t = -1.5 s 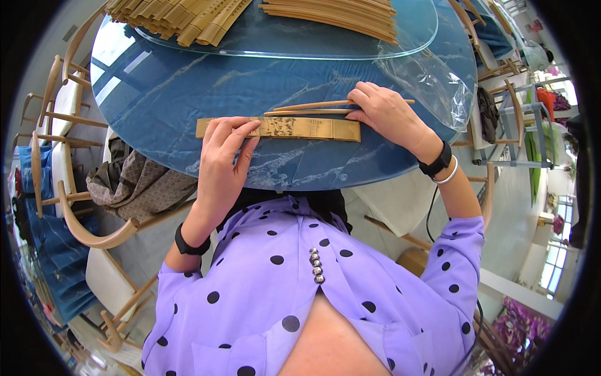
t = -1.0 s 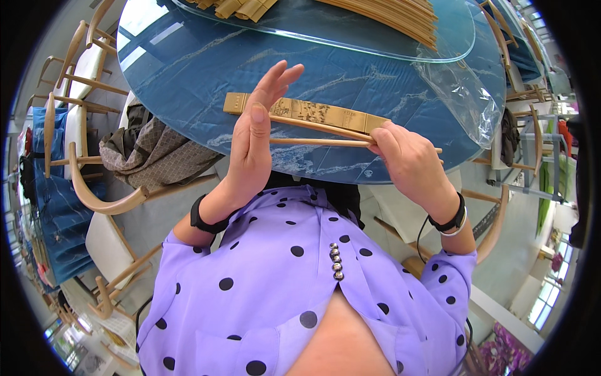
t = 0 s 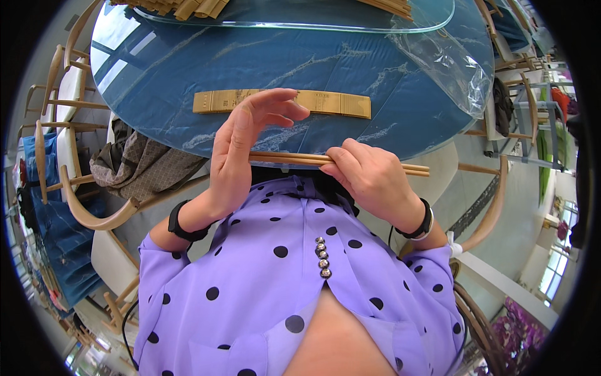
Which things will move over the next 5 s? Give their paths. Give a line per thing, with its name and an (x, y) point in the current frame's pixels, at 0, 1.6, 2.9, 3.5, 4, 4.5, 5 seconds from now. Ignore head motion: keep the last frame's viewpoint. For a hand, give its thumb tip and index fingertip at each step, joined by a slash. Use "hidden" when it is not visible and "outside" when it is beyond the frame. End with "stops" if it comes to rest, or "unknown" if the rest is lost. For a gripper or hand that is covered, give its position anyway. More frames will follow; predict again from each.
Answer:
pair of wooden chopsticks: (338, 162) (351, 117) (404, 143) (408, 154) (385, 149) (341, 152) (334, 147)
gold paper chopstick sleeve: (284, 102) (259, 129) (249, 125) (250, 124) (251, 85) (222, 86) (226, 80)
left hand: (239, 108)/(292, 93) (327, 171)/(331, 129) (316, 151)/(312, 114) (316, 149)/(313, 113) (283, 136)/(250, 92) (276, 119)/(292, 130) (257, 98)/(287, 104)
right hand: (324, 169)/(339, 160) (336, 152)/(332, 154) (393, 151)/(408, 138) (392, 160)/(408, 142) (373, 152)/(384, 135) (329, 159)/(338, 134) (326, 155)/(337, 131)

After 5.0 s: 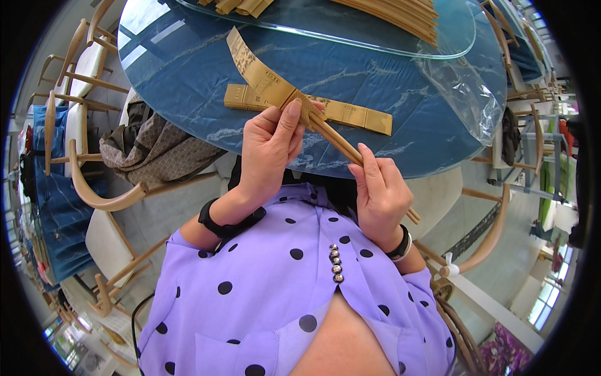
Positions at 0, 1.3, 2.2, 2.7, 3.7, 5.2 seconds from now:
pair of wooden chopsticks: (357, 158) (349, 140) (335, 131) (332, 129) (319, 117) (316, 115)
gold paper chopstick sleeve: (263, 79) (271, 80) (242, 69) (243, 72) (222, 70) (238, 77)
left hand: (294, 101)/(319, 111) (296, 91)/(316, 101) (277, 86)/(301, 99) (276, 87)/(301, 95) (265, 82)/(287, 94) (271, 88)/(288, 116)
right hand: (348, 165)/(362, 143) (342, 152)/(354, 126) (368, 168)/(372, 149) (364, 166)/(370, 146) (382, 167)/(382, 162) (393, 166)/(381, 171)

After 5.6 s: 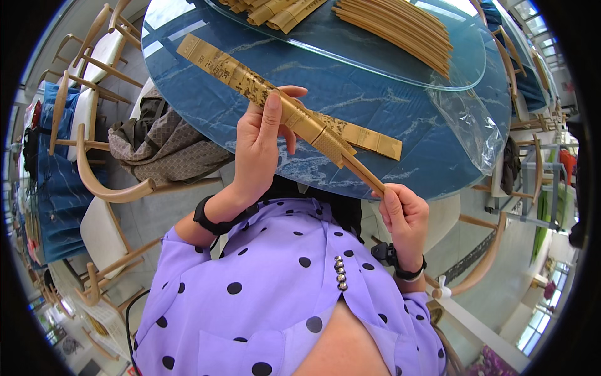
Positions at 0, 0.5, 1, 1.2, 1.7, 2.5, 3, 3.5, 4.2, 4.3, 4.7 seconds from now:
pair of wooden chopsticks: (324, 138) (312, 134) (313, 130) (311, 128) (309, 126) (305, 130) (303, 125) hidden hidden hidden hidden
gold paper chopstick sleeve: (268, 96) (274, 95) (278, 98) (278, 98) (287, 106) (283, 109) (290, 111) (292, 118) (304, 130) (307, 134) (303, 127)
left hand: (276, 91)/(308, 105) (283, 100)/(315, 117) (292, 108)/(320, 123) (285, 100)/(320, 115) (280, 99)/(315, 115) (260, 87)/(293, 102) (281, 99)/(307, 111) (281, 88)/(300, 81) (309, 103)/(323, 96) (311, 105)/(326, 99) (307, 102)/(321, 91)
right hand: (386, 190)/(374, 194) (369, 193)/(357, 194) (377, 191)/(365, 194) (379, 191)/(367, 194) (378, 190)/(366, 192) (376, 193)/(368, 210) (373, 186)/(366, 204) (328, 203)/(333, 206) (311, 220)/(318, 209) (312, 220)/(317, 209) (322, 215)/(321, 205)

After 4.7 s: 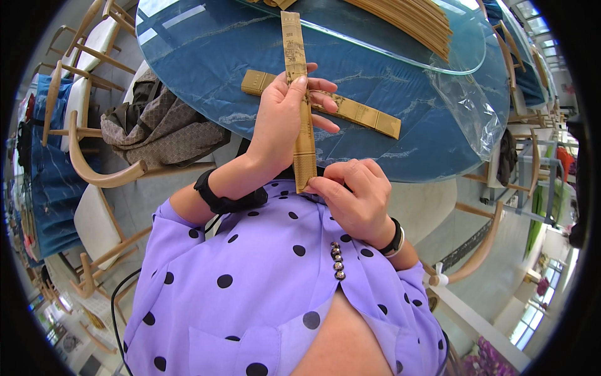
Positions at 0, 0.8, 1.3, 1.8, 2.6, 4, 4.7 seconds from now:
gold paper chopstick sleeve: (300, 100) (291, 46) outside hidden hidden hidden hidden
pair of wooden chopsticks: hidden hidden hidden hidden (385, 27) (403, 163) (411, 137)
left hand: (303, 75)/(318, 65) (298, 47)/(311, 26) outside outside (279, 128)/(284, 100) (337, 116)/(342, 89) (321, 117)/(332, 95)
right hand: (319, 192)/(318, 181) (307, 180)/(317, 164) (386, 119)/(396, 115) (403, 36)/(409, 33) (382, 28)/(389, 28) (382, 155)/(399, 166) (396, 137)/(392, 135)

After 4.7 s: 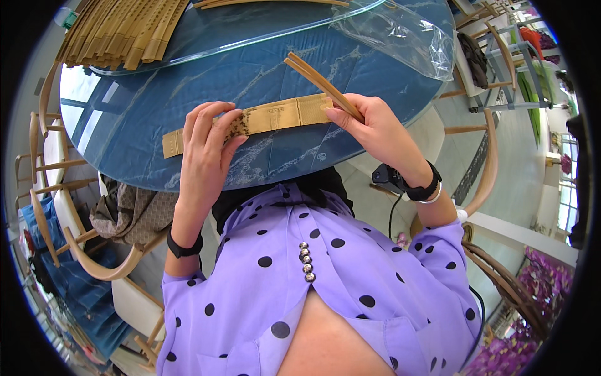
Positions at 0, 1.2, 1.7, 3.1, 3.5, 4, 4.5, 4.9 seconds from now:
pair of wooden chopsticks: (346, 104) (322, 128) (319, 128) (363, 140) (341, 142) (321, 147) (313, 148) (300, 148)
gold paper chopstick sleeve: (249, 120) (230, 158) (230, 158) (218, 152) (205, 147) (200, 115) (196, 120) (204, 120)
left hand: (244, 138)/(240, 114) (301, 173)/(294, 140) (302, 167)/(293, 146) (288, 161)/(283, 131) (239, 160)/(255, 160) (226, 133)/(246, 150) (234, 136)/(247, 153) (246, 142)/(256, 149)
right hand: (328, 115)/(327, 111) (303, 158)/(300, 151) (303, 157)/(302, 154) (337, 155)/(353, 136) (318, 152)/(334, 137) (300, 154)/(313, 132) (297, 155)/(306, 134) (292, 159)/(300, 138)

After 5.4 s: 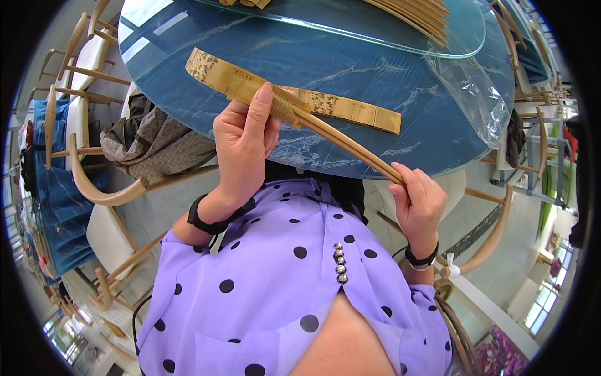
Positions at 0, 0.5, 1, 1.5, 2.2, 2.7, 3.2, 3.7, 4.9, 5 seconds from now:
pair of wooden chopsticks: (338, 137) (347, 150) (336, 134) (338, 135) (336, 137) (332, 135) (336, 141) hidden hidden hidden
gold paper chopstick sleeve: (237, 84) (255, 80) (256, 72) (261, 74) (282, 89) (286, 95) (299, 113) (306, 120) (293, 101) (292, 101)
left hand: (261, 91)/(289, 96) (287, 98)/(308, 105) (285, 88)/(301, 81) (295, 97)/(311, 90) (308, 109)/(324, 107) (298, 105)/(317, 105) (323, 127)/(334, 124) (314, 125)/(326, 121) (269, 83)/(291, 85) (265, 82)/(288, 82)
right hand: (384, 182)/(394, 165) (407, 209)/(411, 194) (392, 194)/(399, 187) (391, 194)/(399, 186) (387, 193)/(395, 187) (386, 191)/(393, 186) (390, 188)/(395, 184) (388, 187)/(397, 178) (380, 185)/(379, 194) (381, 186)/(379, 194)

